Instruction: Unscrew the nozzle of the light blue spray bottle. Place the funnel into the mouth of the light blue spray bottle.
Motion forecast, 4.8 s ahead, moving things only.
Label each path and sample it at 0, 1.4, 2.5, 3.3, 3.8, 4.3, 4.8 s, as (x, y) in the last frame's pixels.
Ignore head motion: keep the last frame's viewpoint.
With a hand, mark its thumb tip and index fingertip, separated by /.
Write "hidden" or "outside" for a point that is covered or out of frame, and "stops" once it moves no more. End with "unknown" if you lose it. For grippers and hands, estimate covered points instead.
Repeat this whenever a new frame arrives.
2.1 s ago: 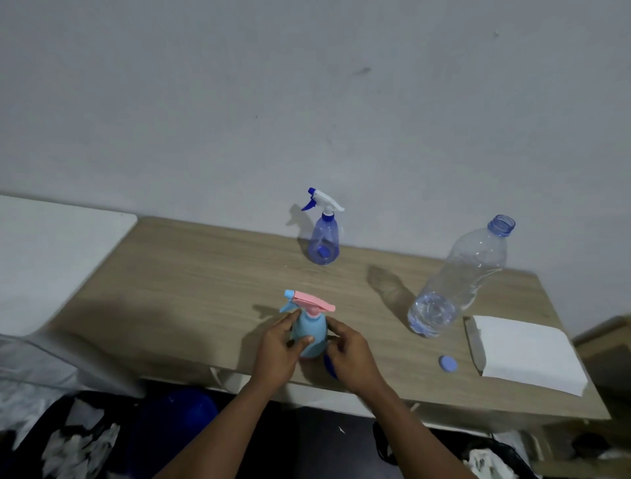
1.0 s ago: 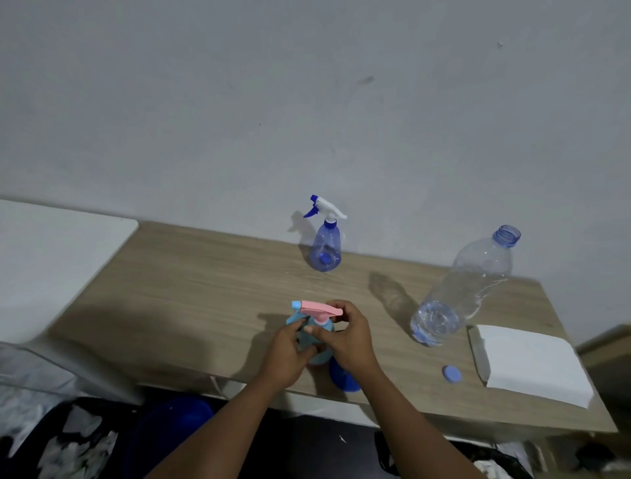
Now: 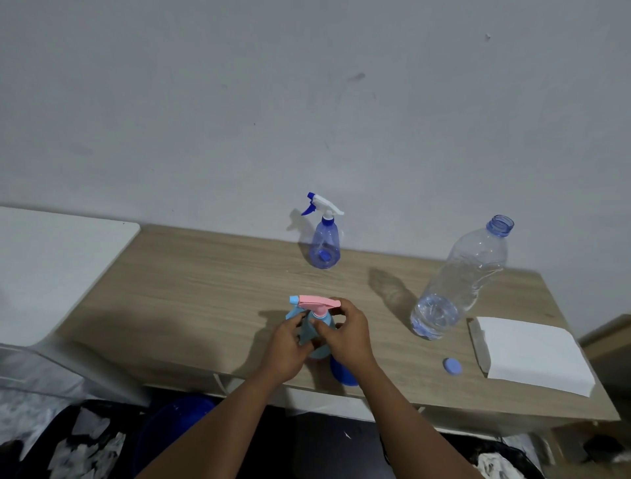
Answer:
pink and blue spray nozzle: (314, 303) (312, 303) (368, 229) (376, 315) stops
blue funnel: (343, 370) (343, 370) (343, 370) (343, 370) (349, 362) (357, 342) (343, 318)
right hand: (314, 320)/(322, 303) (312, 317)/(319, 303) (362, 249)/(360, 252) (383, 322)/(384, 325) (338, 389)/(352, 341) (340, 355)/(363, 332) (328, 326)/(353, 295)

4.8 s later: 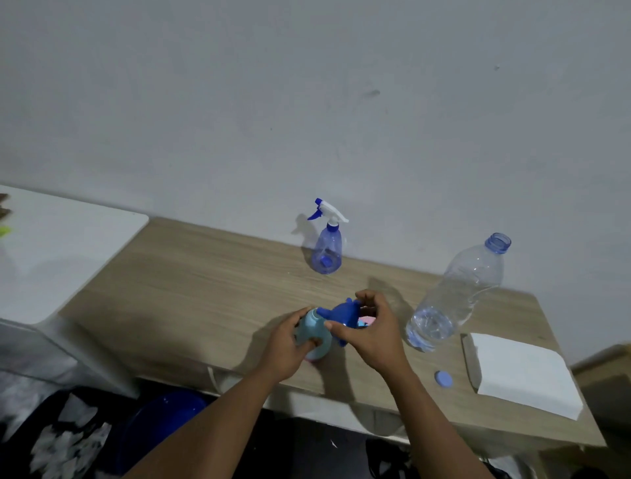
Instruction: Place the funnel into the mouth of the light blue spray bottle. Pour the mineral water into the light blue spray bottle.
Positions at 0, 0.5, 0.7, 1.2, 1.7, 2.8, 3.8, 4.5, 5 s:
light blue spray bottle body: (314, 335) (312, 340) (313, 341) (318, 338) (340, 345) (345, 352) stops
blue funnel: (343, 317) (313, 301) (317, 300) (353, 308) (353, 308) (357, 318) (354, 317) (351, 313) (350, 312)
clear mineral water bottle: (458, 292) (458, 292) (458, 292) (458, 292) (455, 292) (440, 356) (469, 358) (454, 345) (456, 309)
left hand: (318, 342)/(314, 310) (316, 343)/(313, 321) (318, 342)/(313, 323) (321, 343)/(316, 316) (342, 348)/(337, 321) (361, 334)/(337, 293) stops
right hand: (327, 326)/(353, 299) (294, 319)/(313, 285) (295, 315)/(316, 285) (383, 311)/(393, 311) (438, 289)/(473, 278) (407, 351)/(410, 303) (415, 354)/(415, 303) (433, 328)/(453, 291) (448, 310)/(483, 296)

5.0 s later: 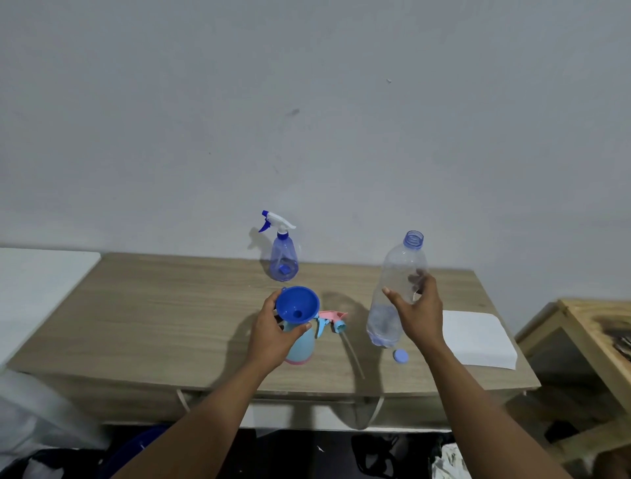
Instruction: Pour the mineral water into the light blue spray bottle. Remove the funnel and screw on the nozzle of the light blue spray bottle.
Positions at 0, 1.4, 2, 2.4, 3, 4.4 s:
light blue spray bottle body: (300, 343) (298, 336) (288, 334) (289, 335) (289, 334) (283, 337)
pink and blue spray nozzle: (332, 318) (332, 318) (332, 318) (332, 318) (330, 318) (285, 305)
blue funnel: (297, 304) (322, 284) (316, 350) (316, 352) (323, 351) (323, 351)
left hand: (311, 326)/(288, 290) (300, 333)/(292, 317) (292, 328)/(283, 313) (292, 328)/(282, 313) (292, 329)/(282, 314) (286, 333)/(277, 314)
right hand: (385, 289)/(413, 272) (311, 302)/(335, 280) (314, 372)/(319, 339) (304, 376)/(321, 333) (334, 328)/(331, 328) (285, 318)/(286, 307)

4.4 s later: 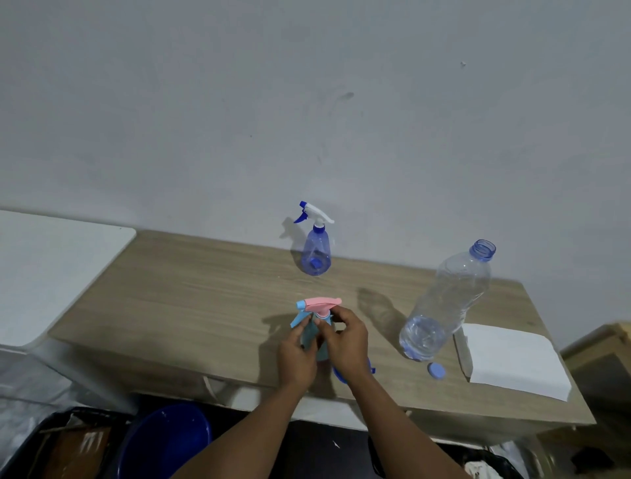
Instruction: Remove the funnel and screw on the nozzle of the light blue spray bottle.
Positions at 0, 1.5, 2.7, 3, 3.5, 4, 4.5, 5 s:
light blue spray bottle body: (314, 339) (313, 339) (315, 333) (313, 333) (349, 348) (392, 390) (388, 368) (357, 271)
pink and blue spray nozzle: (319, 306) (328, 304) (329, 300) (332, 294) (360, 278) (373, 319) (386, 295) (362, 234)
left hand: (319, 335)/(310, 314) (318, 339)/(316, 315) (318, 331)/(314, 316) (309, 350)/(301, 318) (302, 372)/(268, 335) (303, 374)/(269, 338) (319, 366)/(275, 323) (323, 368)/(278, 319)
right hand: (319, 321)/(321, 309) (314, 317)/(326, 313) (316, 312)/(331, 311) (319, 302)/(331, 289) (354, 273)/(343, 293) (364, 305)/(356, 325) (377, 288)/(385, 299) (361, 235)/(365, 246)

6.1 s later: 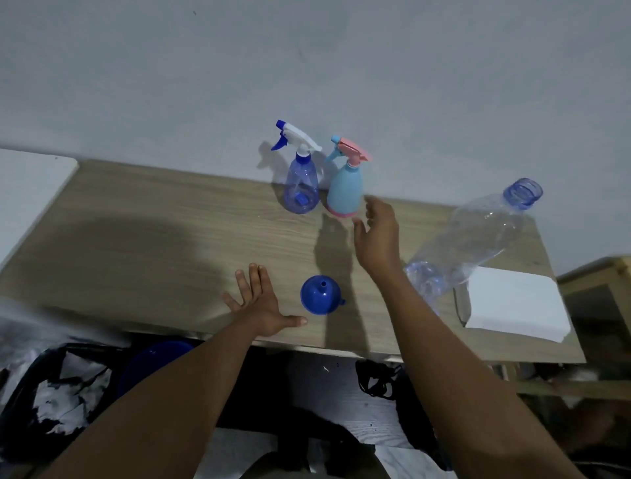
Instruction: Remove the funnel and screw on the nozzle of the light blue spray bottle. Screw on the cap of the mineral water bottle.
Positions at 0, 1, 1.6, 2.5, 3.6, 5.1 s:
blue funnel: (320, 294) (320, 294) (320, 294) (320, 294) (320, 294) (385, 210)
clear mineral water bottle: (470, 240) (470, 240) (476, 257) (480, 261) (483, 261) (463, 158)
blue bottle cap: hidden (522, 287) (575, 205) (572, 201) (558, 199) (514, 93)
left hand: (309, 320)/(259, 266) (522, 257)/(468, 185) (515, 249)/(476, 195) (515, 249)/(479, 195) (523, 255)/(476, 194) (390, 224)/(377, 203)
right hand: (359, 223)/(366, 200) (488, 277)/(494, 264) (550, 192)/(524, 170) (530, 198)/(512, 179) (506, 202)/(518, 168) (426, 204)/(453, 186)

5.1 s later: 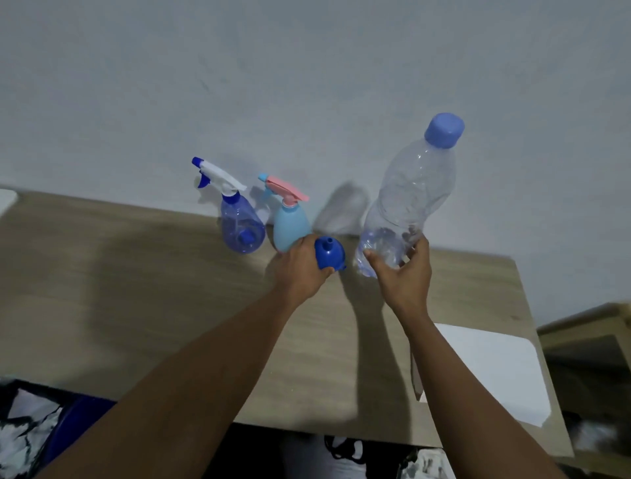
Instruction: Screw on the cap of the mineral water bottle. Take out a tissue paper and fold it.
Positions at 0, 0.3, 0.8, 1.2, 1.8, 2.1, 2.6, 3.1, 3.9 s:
clear mineral water bottle: (406, 201) (397, 196) (393, 192) (386, 200) stops
blue bottle cap: (445, 129) (425, 128) (420, 126) stops
white tissue sheet: (488, 373) (488, 373) (488, 373) (488, 373) (488, 373) (488, 373) (498, 391) (496, 393) (480, 436)
left hand: (334, 270)/(322, 245) (333, 268)/(324, 243) (331, 265)/(317, 232) (329, 283)/(314, 245) (432, 413)/(415, 400) (435, 405)/(426, 409) (453, 412)/(431, 414) (448, 415)/(436, 416) (444, 432)/(428, 404)
right hand: (368, 251)/(401, 229) (364, 248)/(399, 227) (361, 248)/(399, 225) (382, 266)/(435, 238) (564, 447)/(565, 431) (535, 426)/(533, 430) (541, 447)/(557, 468) (539, 457)/(558, 454) (543, 443)/(543, 451)

